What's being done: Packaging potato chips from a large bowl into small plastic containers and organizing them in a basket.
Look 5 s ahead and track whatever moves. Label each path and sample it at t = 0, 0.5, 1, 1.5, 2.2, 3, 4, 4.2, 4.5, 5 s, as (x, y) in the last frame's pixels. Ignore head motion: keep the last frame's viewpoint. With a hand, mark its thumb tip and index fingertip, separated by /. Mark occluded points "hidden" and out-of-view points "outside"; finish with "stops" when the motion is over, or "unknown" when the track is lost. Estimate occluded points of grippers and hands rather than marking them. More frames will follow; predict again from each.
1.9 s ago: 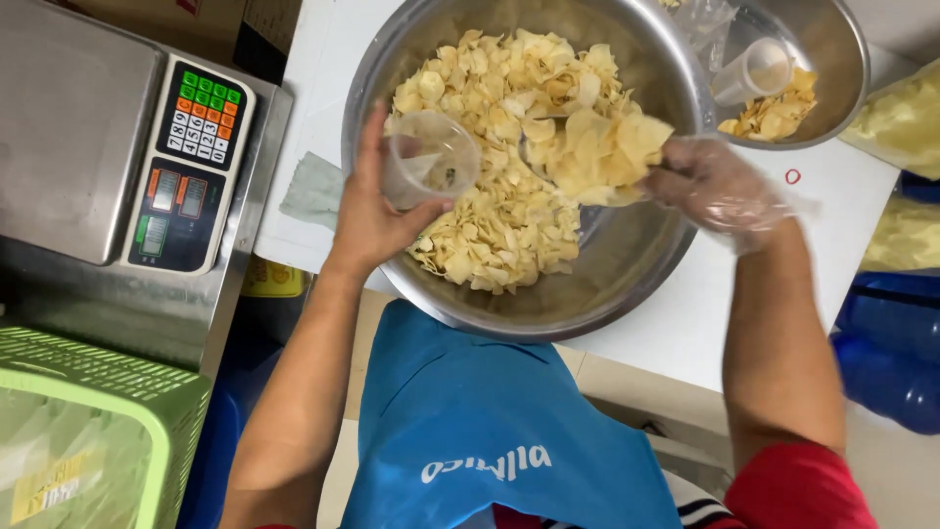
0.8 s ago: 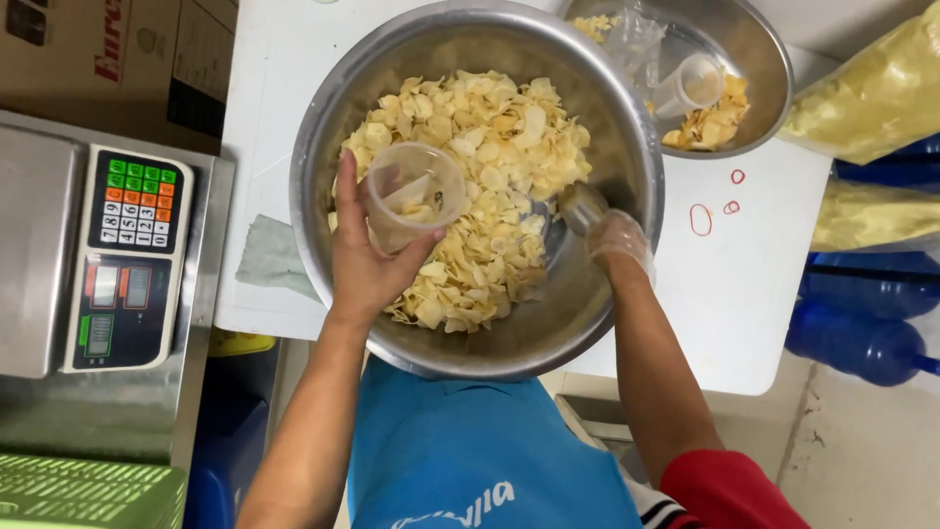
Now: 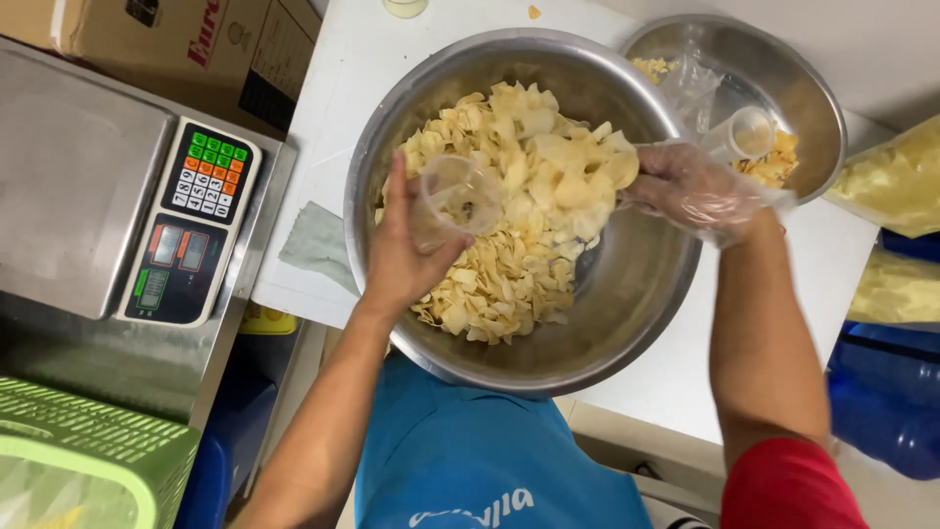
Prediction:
metal scoop: (580, 173) (566, 190) (610, 185) (517, 215) (574, 176) (626, 139) (381, 196) (416, 170) (381, 193) (368, 201)
clear plastic funnel cup: (458, 197) (501, 201) (449, 219) (410, 241) (485, 224) (530, 225) (404, 276) (413, 270) (394, 288) (392, 290)
clear chip pouch with yellow label: (438, 223) (478, 222) (424, 245) (390, 269) (464, 243) (495, 245) (382, 289) (360, 290) (351, 299) (353, 305)
left hand: (475, 239)/(397, 152) (515, 242)/(447, 152) (459, 256)/(378, 180) (428, 272)/(328, 211) (490, 259)/(426, 172) (530, 270)/(464, 171) (409, 314)/(334, 240) (396, 318)/(304, 252) (390, 316)/(289, 257) (385, 329)/(295, 266)
right hand: (608, 182)/(597, 184) (643, 161)/(651, 120) (636, 192)/(644, 209) (539, 226)/(539, 221) (643, 182)/(642, 171) (644, 211)/(641, 169) (430, 259)/(429, 252) (448, 258)/(441, 258) (419, 269)/(408, 269) (403, 285)/(408, 295)

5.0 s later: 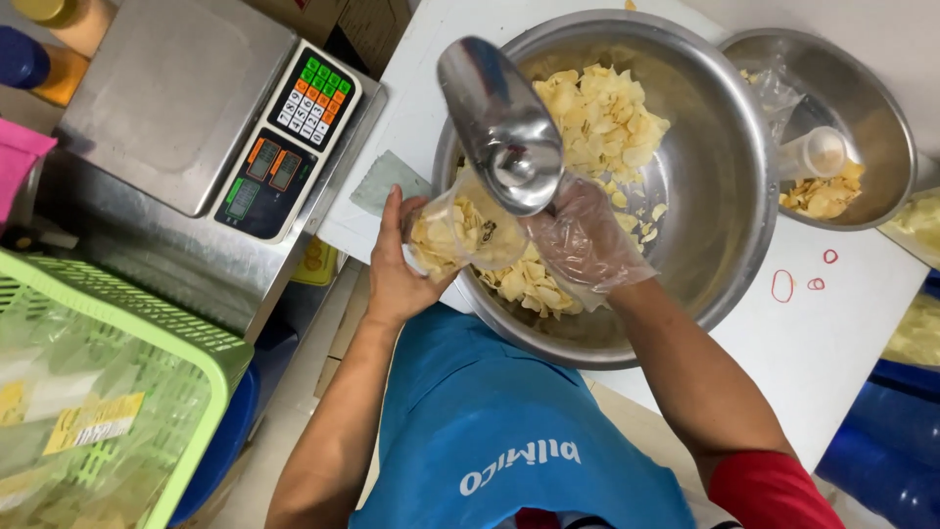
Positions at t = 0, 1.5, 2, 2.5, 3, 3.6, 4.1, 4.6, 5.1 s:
metal scoop: (501, 125) (668, 205) (596, 251) (683, 235) (651, 197) (666, 255) (621, 229) (586, 221) (591, 228)
clear chip pouch with yellow label: (441, 238) (489, 225) (477, 234) (515, 228) (575, 229) (327, 132) (111, 59) (115, 70) (103, 61)
left hand: (464, 268)/(397, 189) (517, 260)/(459, 191) (505, 267)/(445, 201) (525, 259)/(497, 177) (569, 264)/(544, 172) (376, 170)/(289, 117) (180, 82)/(82, 56) (186, 105)/(7, 48) (168, 114)/outside
right hand: (514, 213)/(517, 223) (695, 234)/(715, 206) (625, 264)/(624, 262) (722, 253)/(713, 252) (721, 180)/(724, 207) (684, 291)/(679, 294) (623, 269)/(623, 273) (586, 263)/(581, 263) (589, 270)/(592, 259)

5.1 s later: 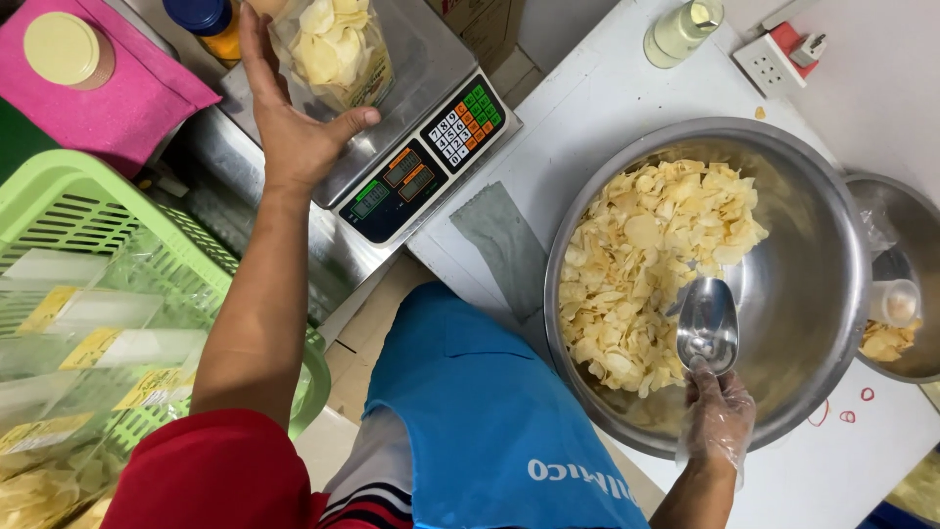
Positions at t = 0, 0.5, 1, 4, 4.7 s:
metal scoop: (708, 326) (691, 322) (652, 298) (930, 485) (796, 325)
clear chip pouch with yellow label: (338, 51) (310, 121) outside hidden hidden
clear chip pouch with yellow label: hidden hidden hidden (734, 403) (741, 381)
left hand: (374, 117)/(245, 10) (342, 169)/(245, 96) outside (706, 435)/(721, 431) (767, 410)/(763, 400)
right hand: (697, 366)/(699, 355) (688, 366)/(680, 364) (657, 330)/(655, 336) (841, 459)/(847, 462) (756, 378)/(742, 375)

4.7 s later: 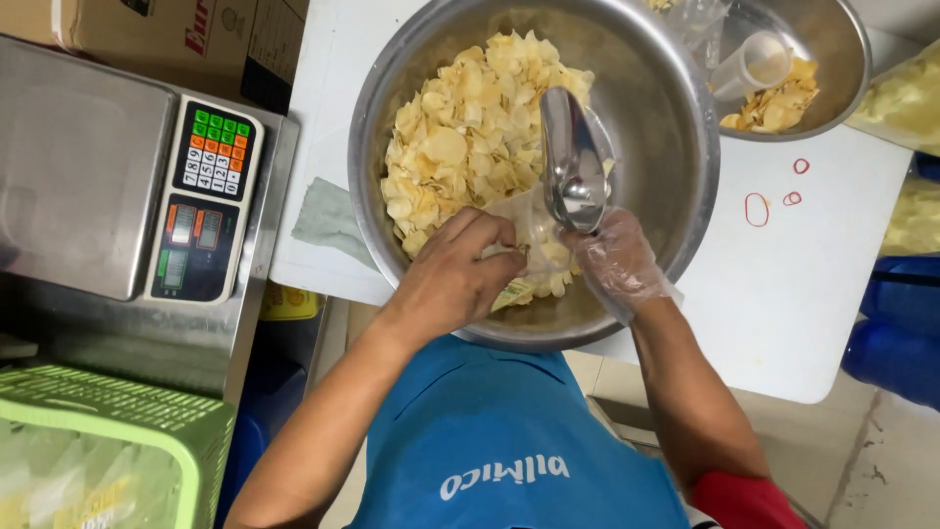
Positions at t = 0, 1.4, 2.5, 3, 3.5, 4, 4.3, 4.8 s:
metal scoop: (573, 159) hidden (562, 96) (494, 42) (480, 90) (502, 201) (497, 112) (585, 247)
clear plastic funnel cup: hidden (379, 165) (496, 143) (397, 159) (327, 163) (337, 141) (325, 150) (323, 154)
clear chip pouch with yellow label: (526, 247) (354, 192) (470, 164) (368, 191) (310, 201) (325, 184) (313, 192) (313, 194)
left hand: (525, 267)/(517, 259) (403, 207)/(322, 124) (500, 187)/(448, 91) (408, 211)/(320, 119) (356, 209)/(236, 133) (364, 189)/(249, 108) (356, 199)/(234, 121) (351, 201)/(237, 127)
right hand: (561, 232)/(560, 234) (533, 111)/(532, 117) (620, 87)/(636, 48) (518, 15)/(546, 96) (500, 111)/(513, 116) (509, 193)/(523, 200) (533, 141)/(528, 125) (626, 241)/(633, 253)

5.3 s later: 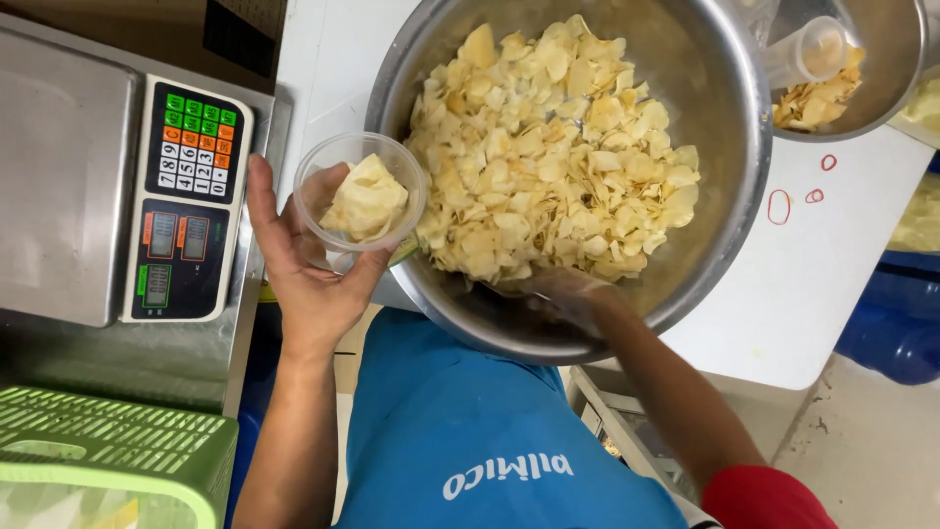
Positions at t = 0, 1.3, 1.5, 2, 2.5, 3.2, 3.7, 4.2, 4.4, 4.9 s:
metal scoop: (507, 288) (491, 225) (501, 185) (559, 190) (511, 149) (652, 243) (709, 271) (670, 169) (550, 135) (394, 115)
clear plastic funnel cup: (360, 193) (374, 196) (367, 202) (343, 214) (397, 226) (575, 238) (604, 247) (596, 267) (509, 250) (403, 235)
clear chip pouch with yellow label: (347, 244) (358, 249) (352, 252) (330, 261) (370, 267) (540, 258) (568, 270) (544, 287) (450, 279) (355, 239)
left hand: (394, 241)/(256, 166) (404, 247)/(277, 166) (396, 251)/(267, 171) (377, 259)/(242, 187) (418, 271)/(296, 194) (560, 275)/(512, 187) (596, 276)/(533, 201) (567, 300)/(518, 207) (493, 292)/(403, 186) (390, 265)/(289, 176)
right hand: (516, 289)/(521, 304) (544, 244)/(534, 261) (530, 193)/(525, 208) (564, 195)/(583, 208) (523, 169)/(537, 162) (726, 232)/(749, 260) (799, 271)/(838, 260) (624, 274)/(634, 254) (563, 241)/(557, 240) (425, 217)/(409, 211)

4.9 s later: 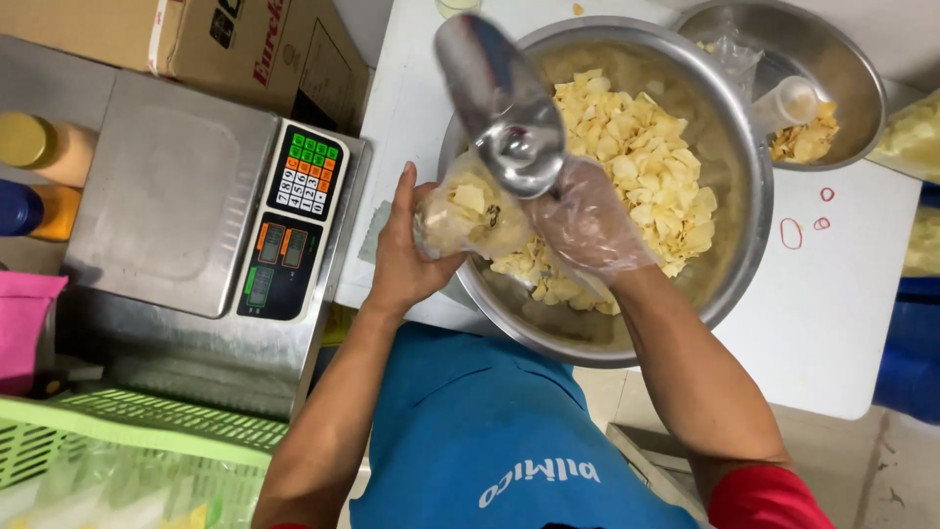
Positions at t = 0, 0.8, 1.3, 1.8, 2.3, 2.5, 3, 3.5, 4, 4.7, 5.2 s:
metal scoop: (499, 106) (600, 208) (519, 261) (606, 262) (692, 200) (653, 173) (658, 196) (678, 124) (574, 88) (695, 134) (738, 176)
clear plastic funnel cup: (492, 209) (466, 197) (459, 192) (483, 184) (556, 196) (574, 190) (596, 205) (605, 216) (529, 187) (613, 198) (655, 215)
clear chip pouch with yellow label: (448, 220) (432, 208) (433, 210) (449, 202) (503, 202) (518, 205) (541, 216) (544, 219) (470, 209) (418, 194) (119, 161)
left hand: (472, 248)/(407, 166) (459, 238)/(406, 165) (459, 232)/(401, 163) (469, 225)/(420, 152) (501, 234)/(476, 149) (516, 239)/(492, 152) (538, 250)/(523, 162) (534, 259)/(527, 161) (476, 249)/(428, 162) (443, 219)/(366, 146) (171, 168)/(16, 151)
right hand: (516, 183)/(503, 180) (608, 236)/(615, 231) (543, 265)/(545, 264) (636, 282)/(626, 275) (749, 222)/(728, 222) (728, 184)/(725, 157) (727, 218)/(746, 161) (638, 201)/(649, 197) (548, 189)/(551, 179) (642, 197)/(645, 201) (676, 236)/(680, 227)

